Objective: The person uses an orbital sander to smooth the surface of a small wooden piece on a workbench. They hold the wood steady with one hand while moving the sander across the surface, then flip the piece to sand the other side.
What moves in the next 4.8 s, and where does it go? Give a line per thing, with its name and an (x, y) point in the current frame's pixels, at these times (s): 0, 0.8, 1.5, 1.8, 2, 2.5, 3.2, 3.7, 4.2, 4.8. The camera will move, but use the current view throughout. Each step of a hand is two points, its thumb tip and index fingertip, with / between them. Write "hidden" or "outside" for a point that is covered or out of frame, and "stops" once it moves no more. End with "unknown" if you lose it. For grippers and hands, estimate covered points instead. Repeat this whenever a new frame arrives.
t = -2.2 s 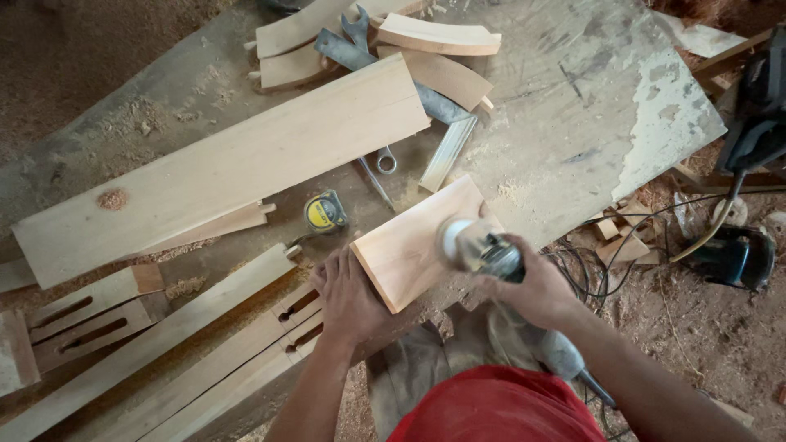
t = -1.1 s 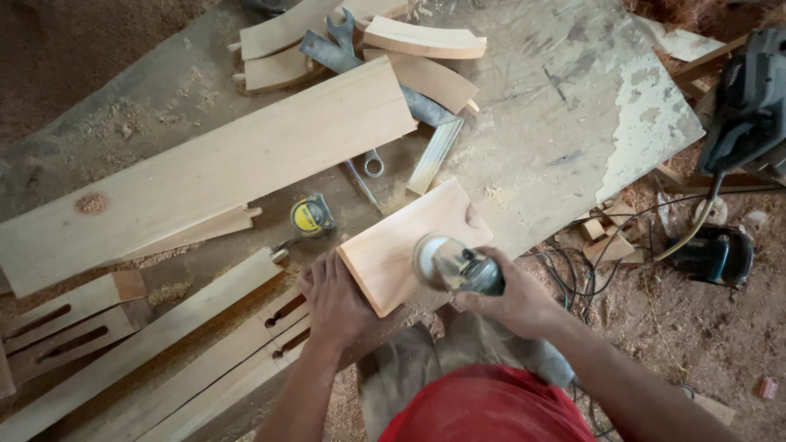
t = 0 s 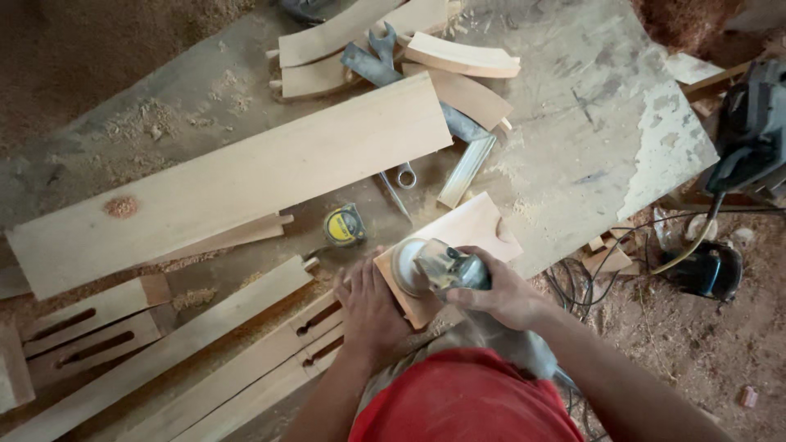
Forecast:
gray electric disc sander: (470, 280) (492, 267) (474, 279) (491, 266) (505, 260) (477, 276) (520, 254) (467, 266) (458, 269) (476, 265)
left hand: (432, 312)/(387, 252) (433, 328)/(379, 254) (434, 321)/(385, 257) (443, 323)/(382, 256) (442, 323)/(384, 257) (436, 323)/(383, 257) (437, 318)/(383, 254) (439, 328)/(384, 259) (435, 326)/(380, 261) (434, 320)/(380, 263)
right hand: (448, 295)/(461, 248) (468, 281)/(490, 242) (451, 297)/(466, 250) (466, 285)/(487, 236) (481, 274)/(507, 226) (452, 290)/(470, 247) (494, 265)/(525, 221) (442, 279)/(463, 237) (435, 287)/(445, 242) (452, 282)/(471, 237)

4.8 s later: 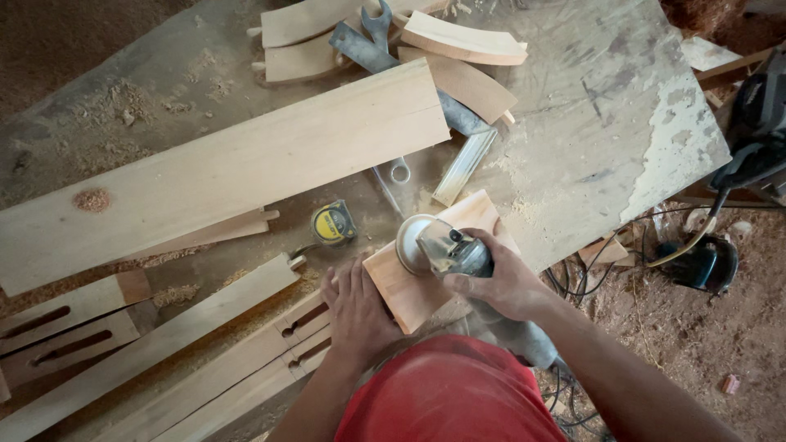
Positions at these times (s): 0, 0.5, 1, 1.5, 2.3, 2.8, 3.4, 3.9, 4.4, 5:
gray electric disc sander: (470, 264) (495, 251) (463, 261) (453, 267) (483, 254) (493, 249) (453, 267) (496, 245) (470, 263) (489, 255)
right hand: (445, 282)/(466, 233) (471, 268)/(499, 219) (437, 280)/(458, 230) (429, 288)/(446, 237) (457, 270)/(485, 222) (465, 262)/(498, 219) (430, 288)/(445, 235) (472, 258)/(505, 216) (442, 281)/(466, 234) (465, 272)/(488, 223)

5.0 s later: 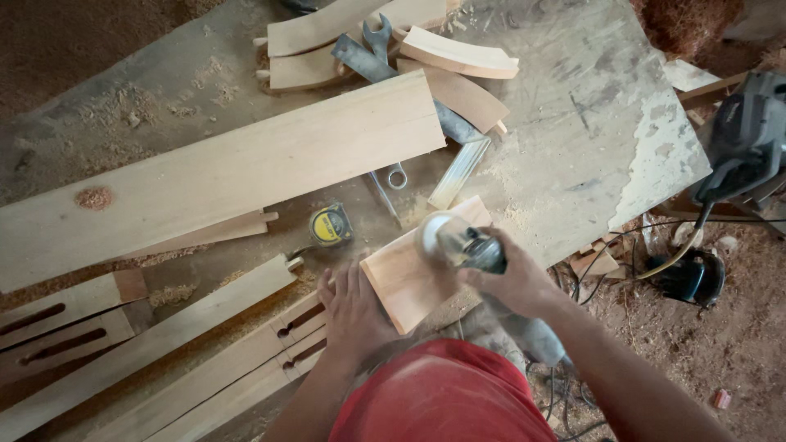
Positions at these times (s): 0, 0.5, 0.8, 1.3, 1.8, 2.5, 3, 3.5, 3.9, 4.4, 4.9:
gray electric disc sander: (485, 258) (478, 262) (457, 283) (514, 250) (468, 285) (509, 262) (471, 290) (496, 275) (478, 297) (501, 287) (487, 308)
right hand: (462, 273)/(485, 227) (454, 277)/(481, 234) (435, 304)/(449, 251) (486, 262)/(516, 221) (442, 302)/(462, 252) (482, 273)/(512, 234) (445, 307)/(466, 259) (470, 290)/(498, 248) (450, 315)/(472, 265) (474, 302)/(501, 259) (463, 323)/(484, 273)

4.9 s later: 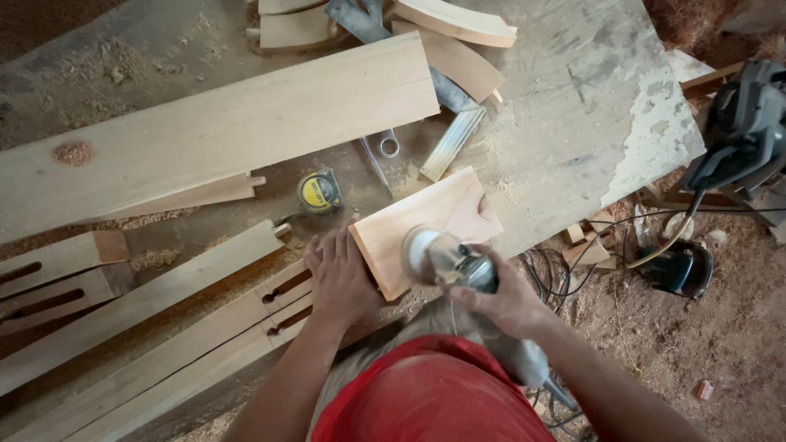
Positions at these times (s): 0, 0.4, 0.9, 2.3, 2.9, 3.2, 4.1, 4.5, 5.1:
gray electric disc sander: (475, 279) (509, 258) (464, 288) (626, 299) (681, 253) (695, 237) (673, 231) (635, 230) (622, 231)
small curved wooden piece: (422, 233) (422, 233) (423, 229) (429, 225) (436, 242) (463, 238) (503, 259) (502, 260) (489, 259)
left hand: (405, 292)/(361, 225) (405, 294)/(354, 217) (405, 296)/(355, 218) (462, 298)/(432, 228) (487, 277)/(465, 211) (472, 296)/(470, 211) (536, 264)/(521, 246) (556, 257)/(519, 249) (546, 262)/(508, 255)
right hand: (451, 291)/(473, 246) (483, 268)/(512, 231) (444, 307)/(461, 255) (625, 291)/(633, 270) (677, 246)/(682, 224) (696, 228)/(697, 206) (674, 243)/(669, 201) (625, 255)/(631, 196) (610, 258)/(623, 197)

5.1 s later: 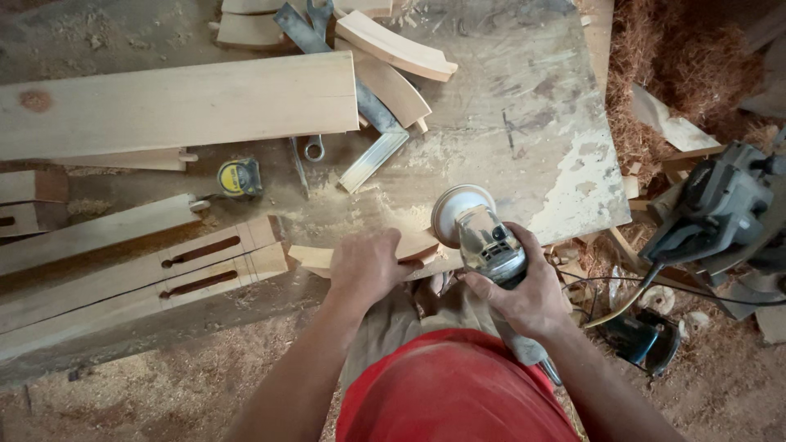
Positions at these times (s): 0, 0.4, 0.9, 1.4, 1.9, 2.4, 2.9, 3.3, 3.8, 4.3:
gray electric disc sander: (495, 260) (494, 257) (494, 256) (513, 254) (499, 259) (495, 259) (507, 258) (505, 254) (494, 253) (532, 258)
left hand: (421, 274)/(388, 258) (424, 270)/(388, 253) (423, 273)/(388, 253) (422, 271)/(392, 250) (424, 269)/(393, 255) (425, 269)/(394, 256) (419, 271)/(391, 251) (421, 266)/(392, 244) stops
right hand: (468, 282)/(513, 228) (465, 277)/(507, 224) (466, 276)/(511, 224) (483, 273)/(531, 224) (470, 284)/(515, 227) (466, 283)/(507, 226) (475, 280)/(525, 229) (478, 279)/(517, 228) (469, 274)/(502, 223) (510, 273)/(547, 230)

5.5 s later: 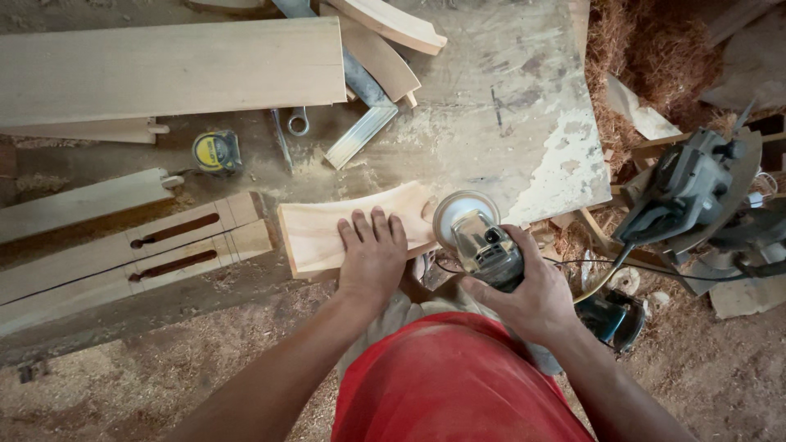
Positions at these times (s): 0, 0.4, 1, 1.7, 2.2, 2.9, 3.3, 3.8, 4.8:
gray electric disc sander: (495, 262) (493, 261) (493, 261) (492, 262) (516, 260) (493, 254) (512, 259) (497, 255) (561, 270)
left hand: (389, 246)/(388, 213) (388, 250)/(390, 212) (390, 249)/(391, 212) (387, 251)/(391, 211) (387, 246)/(389, 208) (387, 243)/(389, 208) (385, 246)/(387, 209) (392, 259)/(393, 218) (375, 261)/(393, 222)
right hand: (466, 286)/(507, 231) (464, 285)/(507, 230) (465, 286)/(506, 231) (464, 286)/(506, 232) (486, 277)/(535, 230) (463, 279)/(507, 225) (480, 279)/(531, 227) (468, 278)/(515, 227) (538, 267)/(575, 239)

